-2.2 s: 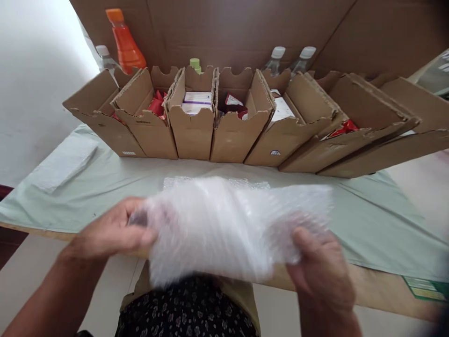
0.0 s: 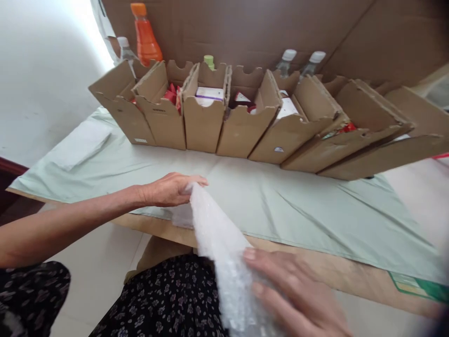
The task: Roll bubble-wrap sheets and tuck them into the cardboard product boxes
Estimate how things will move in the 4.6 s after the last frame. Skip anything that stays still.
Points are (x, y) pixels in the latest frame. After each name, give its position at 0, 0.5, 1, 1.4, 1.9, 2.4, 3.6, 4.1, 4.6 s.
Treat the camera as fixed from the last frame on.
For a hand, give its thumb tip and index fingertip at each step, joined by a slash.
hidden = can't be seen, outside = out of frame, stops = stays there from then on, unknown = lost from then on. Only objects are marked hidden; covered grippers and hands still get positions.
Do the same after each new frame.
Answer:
stack of bubble-wrap sheets: (221, 248) (120, 179) (86, 144) (99, 133) stops
cardboard box with white carton: (407, 139) (407, 139) (407, 139) (407, 139) (407, 139) (407, 139) (303, 172) (287, 172) (295, 172)
left hand: (193, 196)/(204, 190) (78, 191)/(84, 190) (78, 139)/(73, 143) (76, 136)/(57, 124) (104, 149)/(100, 138) (180, 203)/(187, 188) (181, 203)/(184, 187) (226, 200)/(223, 170) (249, 188)/(246, 179)
right hand: (270, 287)/(256, 288) (127, 149)/(108, 126) (146, 165)/(141, 156) (164, 177)/(161, 172) (164, 183)/(158, 182) (273, 195)/(266, 186) (305, 110)/(303, 120) (383, 169)/(397, 170) unknown

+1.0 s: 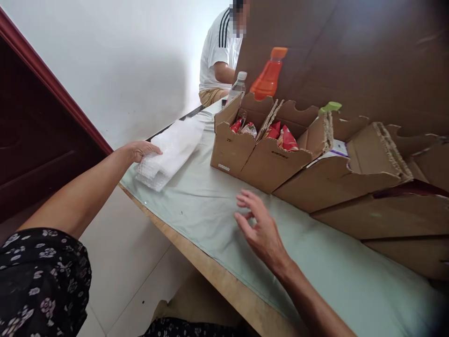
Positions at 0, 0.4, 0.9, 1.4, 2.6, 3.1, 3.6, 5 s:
stack of bubble-wrap sheets: (168, 153) (186, 149) stops
left hand: (172, 152)/(165, 153) (171, 148)/(159, 133) (186, 166)/(184, 153) (253, 266)/(260, 245) (259, 271)/(261, 245) (348, 319)/(347, 265) (393, 317)/(379, 292) (356, 295)/(382, 277)
right hand: (239, 211)/(235, 198) (248, 229)/(243, 219) (244, 234)/(236, 228) outside unknown

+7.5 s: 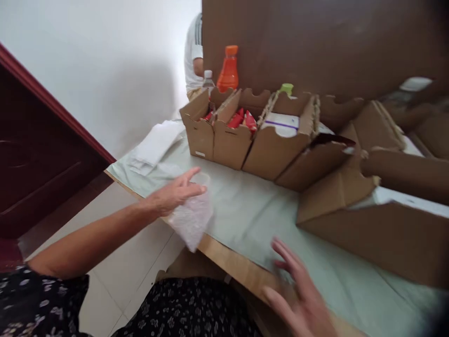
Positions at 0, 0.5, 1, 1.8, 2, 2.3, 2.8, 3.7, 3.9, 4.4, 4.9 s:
clear bubble-wrap sheet: (191, 213) (257, 232) (263, 254) (244, 248) (242, 248) (249, 245) (250, 223) (249, 225) (249, 226) (249, 226) (246, 218)
left hand: (206, 183)/(198, 167) (220, 199)/(228, 182) (220, 192)/(232, 175) (258, 230)/(267, 213) (257, 233)/(267, 216) (244, 265)/(258, 260) (226, 243)/(231, 218) (221, 256)/(236, 251) (228, 246)/(235, 235) (230, 249)/(239, 238) (232, 231)/(234, 219)

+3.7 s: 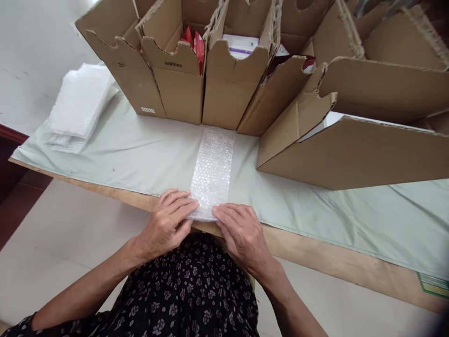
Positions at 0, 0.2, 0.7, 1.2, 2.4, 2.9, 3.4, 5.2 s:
clear bubble-wrap sheet: (212, 178) (212, 179) (212, 180) (209, 173) (224, 206) hidden hidden (298, 123)
cardboard box with white carton: (354, 133) (354, 133) (354, 133) (354, 133) (354, 133) (354, 133) (354, 133) (359, 147)
left hand: (189, 215)/(201, 206) (193, 204)/(199, 192) (196, 206)/(202, 194) (196, 188)/(197, 176) (221, 209)/(217, 195) (215, 207)/(223, 195) (217, 209)/(227, 203) unknown
right hand: (220, 217)/(212, 213) (224, 213)/(221, 204) (219, 205)/(213, 196) (219, 198)/(215, 188) (235, 221)/(231, 198) unknown

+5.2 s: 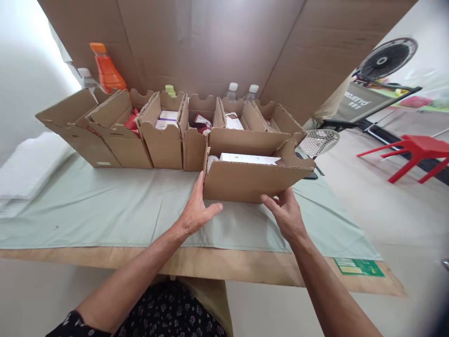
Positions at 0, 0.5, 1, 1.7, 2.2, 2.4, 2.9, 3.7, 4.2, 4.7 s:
cardboard box with white carton: (251, 171) (187, 186) (232, 210) (297, 197) (327, 205) (339, 209) (348, 192) (330, 165) (314, 149) (310, 145)
right hand: (261, 193)/(269, 182) (219, 216)/(227, 195) (249, 239)/(256, 223) (361, 211)/(313, 191) unknown

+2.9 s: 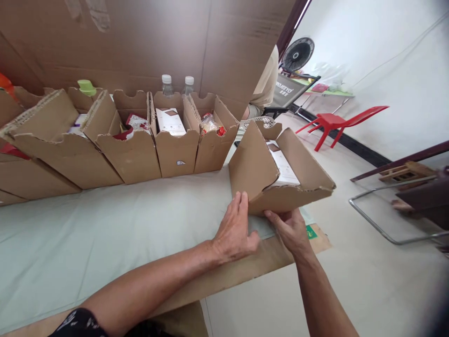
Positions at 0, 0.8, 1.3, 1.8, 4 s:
cardboard box with white carton: (275, 173) (261, 149) (250, 135) (248, 131) (231, 131)
cardboard box with clear and red snack bag: (214, 134) (214, 134) (214, 134) (214, 134) (299, 231)
left hand: (254, 235)/(244, 195) (242, 222)/(240, 190) (242, 221)/(242, 193) (241, 220)/(244, 196) (215, 236)/(205, 190)
right hand: (265, 209)/(271, 199) (260, 181)/(262, 170) (248, 162)/(250, 153) (245, 156)/(247, 155) (307, 279)/(313, 258)

